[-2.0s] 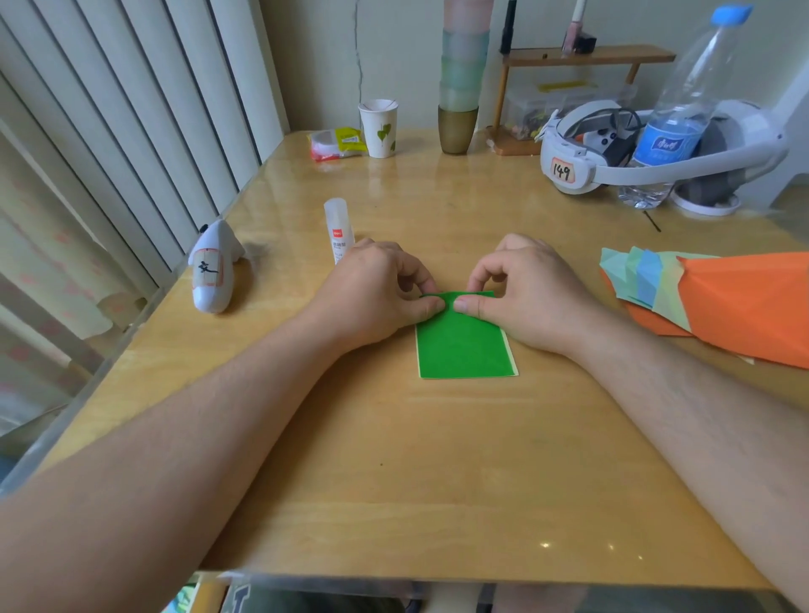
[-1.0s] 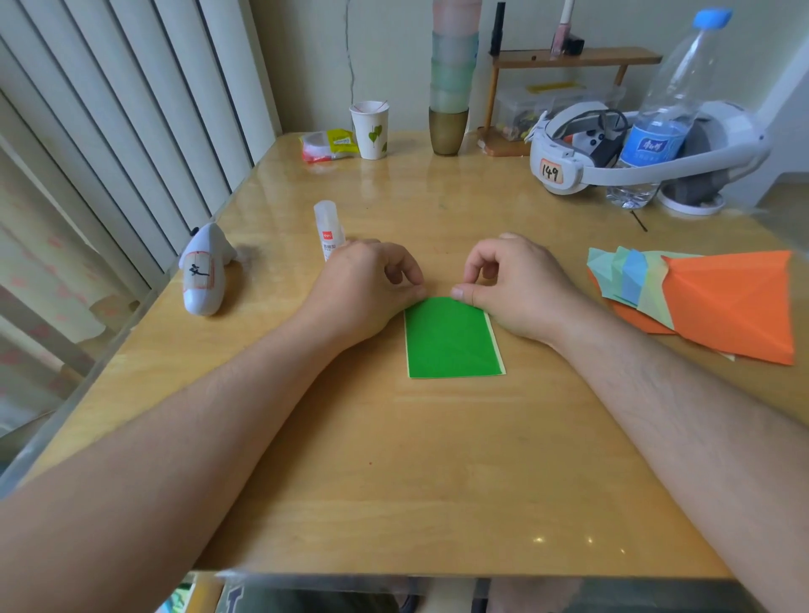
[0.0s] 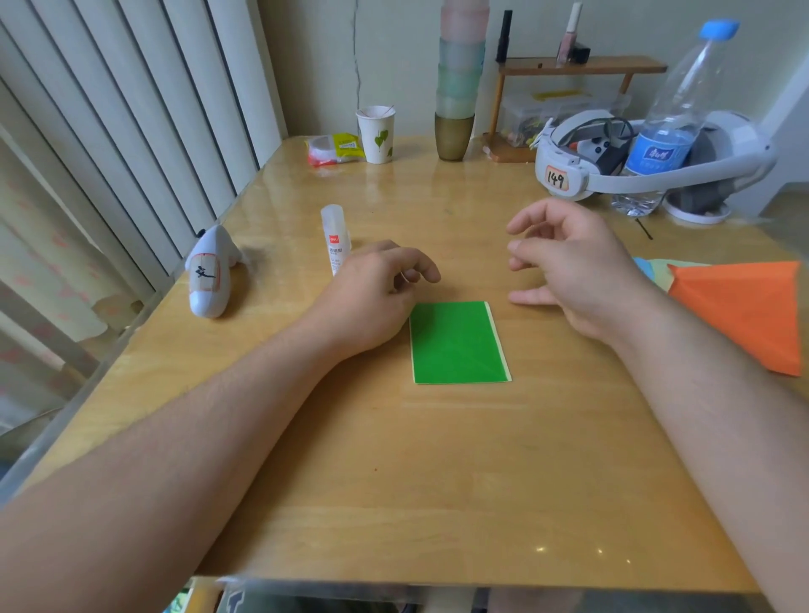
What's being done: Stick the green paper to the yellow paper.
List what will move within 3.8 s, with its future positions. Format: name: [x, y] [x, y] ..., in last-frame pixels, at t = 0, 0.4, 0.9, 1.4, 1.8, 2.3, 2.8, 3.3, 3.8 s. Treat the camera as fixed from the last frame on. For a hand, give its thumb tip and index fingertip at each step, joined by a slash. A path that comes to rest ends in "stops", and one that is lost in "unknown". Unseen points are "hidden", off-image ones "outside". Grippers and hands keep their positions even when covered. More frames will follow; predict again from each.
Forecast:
left hand: [404, 284]/[436, 281] [405, 288]/[440, 281] [418, 288]/[446, 283] [415, 292]/[446, 285] [411, 292]/[446, 286] [413, 294]/[446, 287] [451, 295]/[456, 270] [446, 305]/[452, 288] [450, 308]/[456, 285]
right hand: [509, 245]/[506, 232] [492, 248]/[486, 226] [496, 248]/[492, 229] [475, 296]/[486, 302] [510, 289]/[476, 295] [480, 294]/[483, 304] [475, 270]/[478, 281] [503, 288]/[487, 306] [486, 296]/[477, 274]

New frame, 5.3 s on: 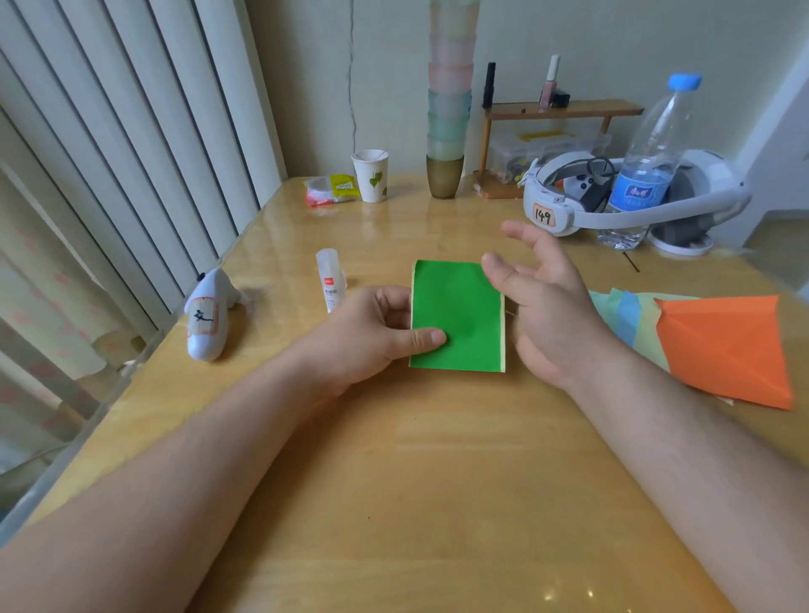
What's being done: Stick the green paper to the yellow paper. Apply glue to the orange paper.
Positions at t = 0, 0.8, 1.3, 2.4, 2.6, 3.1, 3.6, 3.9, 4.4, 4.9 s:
green paper square with yellow backing: [458, 316] [449, 322] [462, 309] [380, 121] [335, 150] [351, 243] [355, 249] stops
orange paper square: [722, 346] [722, 346] [722, 346] [722, 346] [722, 346] [722, 346] [722, 346] [722, 346] [617, 285] [455, 304]
left hand: [434, 341]/[446, 317] [415, 261]/[421, 295] [439, 319]/[446, 301] [335, 171]/[350, 185] [300, 184]/[309, 187] [294, 256]/[308, 246] [536, 234]/[564, 227] [678, 313]/[697, 297] [582, 256]/[591, 241] [426, 282]/[418, 252]
right hand: [476, 261]/[490, 234] [468, 267]/[467, 281] [478, 257]/[462, 267] [411, 173]/[424, 183] [365, 186]/[367, 204] [382, 258]/[375, 238] [563, 254]/[554, 248] [729, 300]/[758, 272] [662, 247]/[676, 216] [483, 314]/[481, 300]

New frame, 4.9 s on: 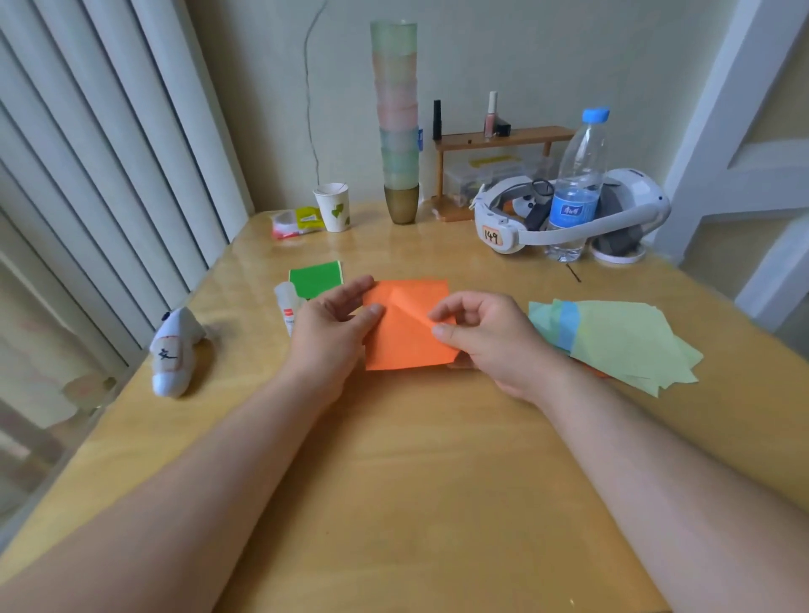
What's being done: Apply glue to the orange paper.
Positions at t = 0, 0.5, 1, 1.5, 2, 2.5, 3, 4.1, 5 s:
orange paper square: [410, 325] [410, 330] [407, 324] [408, 326] [424, 317] [438, 399] stops
white glue stick: [288, 310] [288, 310] [288, 310] [288, 310] [288, 310] [288, 310] [288, 310] [403, 315] [426, 309]
left hand: [380, 307]/[371, 279] [379, 313]/[372, 284] [377, 304]/[365, 272] [375, 311]/[372, 291] [399, 319]/[390, 298] [389, 414]/[424, 417] [283, 296]/[256, 252] [414, 339]/[421, 304] [411, 339]/[415, 295]
right hand: [434, 332]/[429, 320] [452, 363]/[446, 334] [445, 351]/[437, 345] [439, 373]/[458, 371] [459, 336]/[458, 329] [481, 340]/[448, 356] [423, 426]/[433, 376] [417, 347]/[429, 323] [462, 269]/[408, 304]

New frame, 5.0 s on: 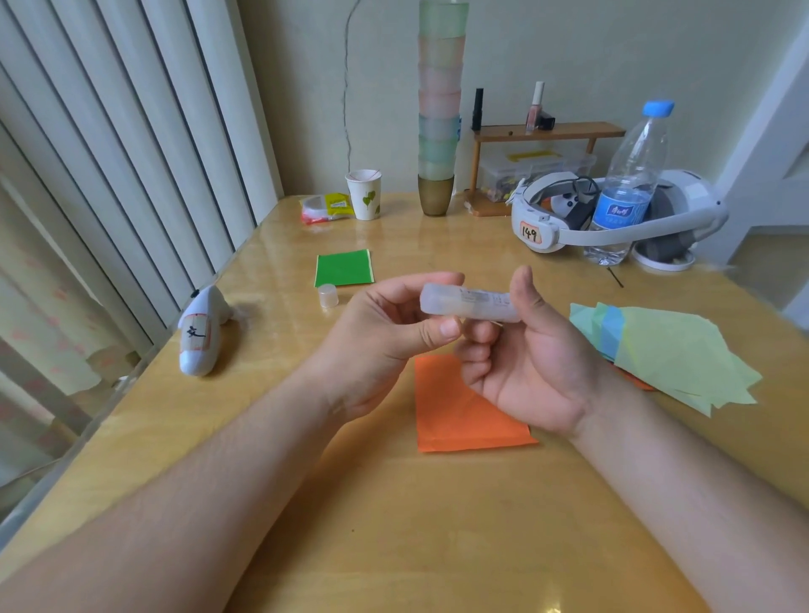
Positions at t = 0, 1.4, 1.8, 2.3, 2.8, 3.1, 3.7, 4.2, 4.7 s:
white glue stick: [471, 303] [498, 295] [452, 325] [450, 333] [498, 329] [505, 327] [455, 331] [481, 336] [512, 328]
left hand: [457, 335]/[464, 287] [447, 395]/[402, 358] [438, 377]/[392, 348] [436, 382]/[393, 350] [436, 385]/[394, 352] [438, 390]/[399, 353] [436, 402]/[415, 340] stops
right hand: [516, 263]/[449, 297] [483, 277]/[486, 284] [434, 317]/[444, 326] [431, 328]/[447, 334] [488, 331]/[493, 342] [499, 337]/[505, 338] [438, 326]/[451, 333] [463, 337]/[476, 338] [505, 331]/[509, 335]

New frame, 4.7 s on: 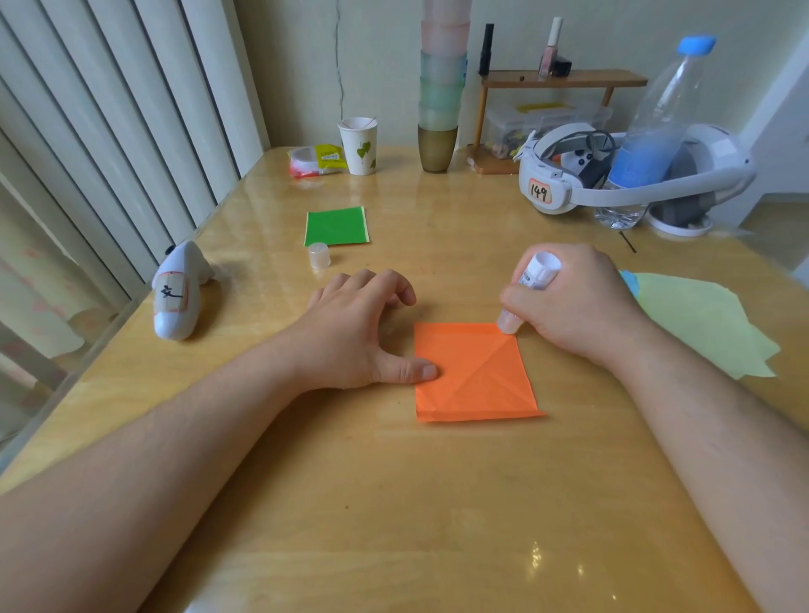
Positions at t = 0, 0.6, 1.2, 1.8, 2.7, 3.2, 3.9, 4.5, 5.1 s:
white glue stick: [528, 292] [455, 310] [522, 304] [472, 306] [519, 311] [502, 299] [472, 323] [515, 314] [451, 320]
left hand: [436, 374]/[413, 306] [440, 375]/[413, 304] [439, 378]/[413, 306] [442, 384]/[413, 308] [440, 399]/[417, 310] [436, 415]/[426, 310] stops
right hand: [514, 297]/[518, 300] [429, 309]/[444, 313] [503, 316]/[511, 314] [445, 304]/[460, 307] [500, 327]/[511, 323] [478, 299]/[490, 301] [446, 332]/[462, 332] [499, 321]/[504, 322] [420, 312]/[441, 324]

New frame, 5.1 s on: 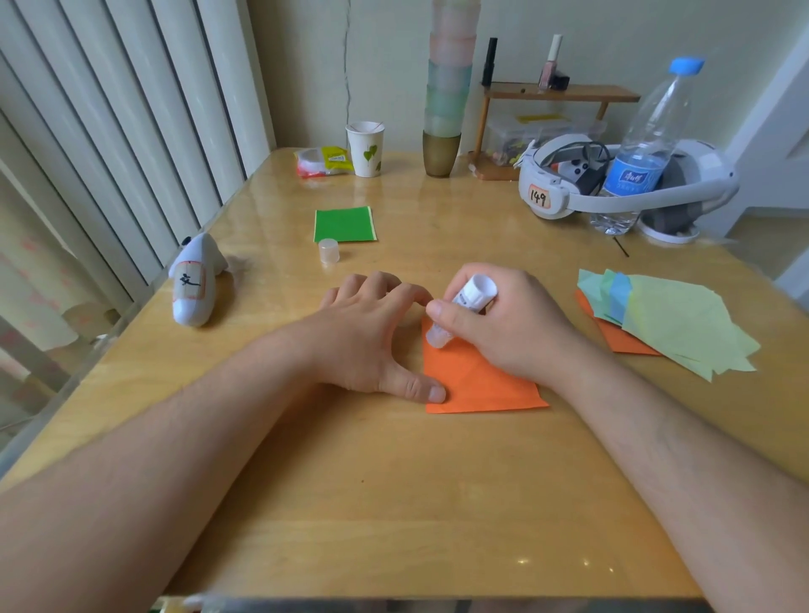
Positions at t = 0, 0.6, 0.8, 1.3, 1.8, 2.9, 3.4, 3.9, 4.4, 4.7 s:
white glue stick: [460, 311] [523, 316] [529, 315] [495, 308] [462, 324] [542, 309] [471, 325] [508, 331] [549, 319] [514, 314]
left hand: [445, 399]/[435, 300] [445, 398]/[434, 302] [446, 399]/[435, 303] [446, 399]/[435, 302] [444, 400]/[435, 301] [445, 402]/[436, 303] [444, 402]/[437, 300] [443, 404]/[437, 303] [442, 409]/[435, 322] [440, 409]/[428, 340]
right hand: [431, 303]/[450, 314] [502, 324]/[512, 327] [511, 319]/[520, 324] [468, 305]/[484, 312] [433, 323]/[455, 329] [522, 311]/[536, 314] [442, 322]/[465, 329] [482, 333]/[498, 336] [521, 323]/[543, 326] [485, 310]/[500, 315]

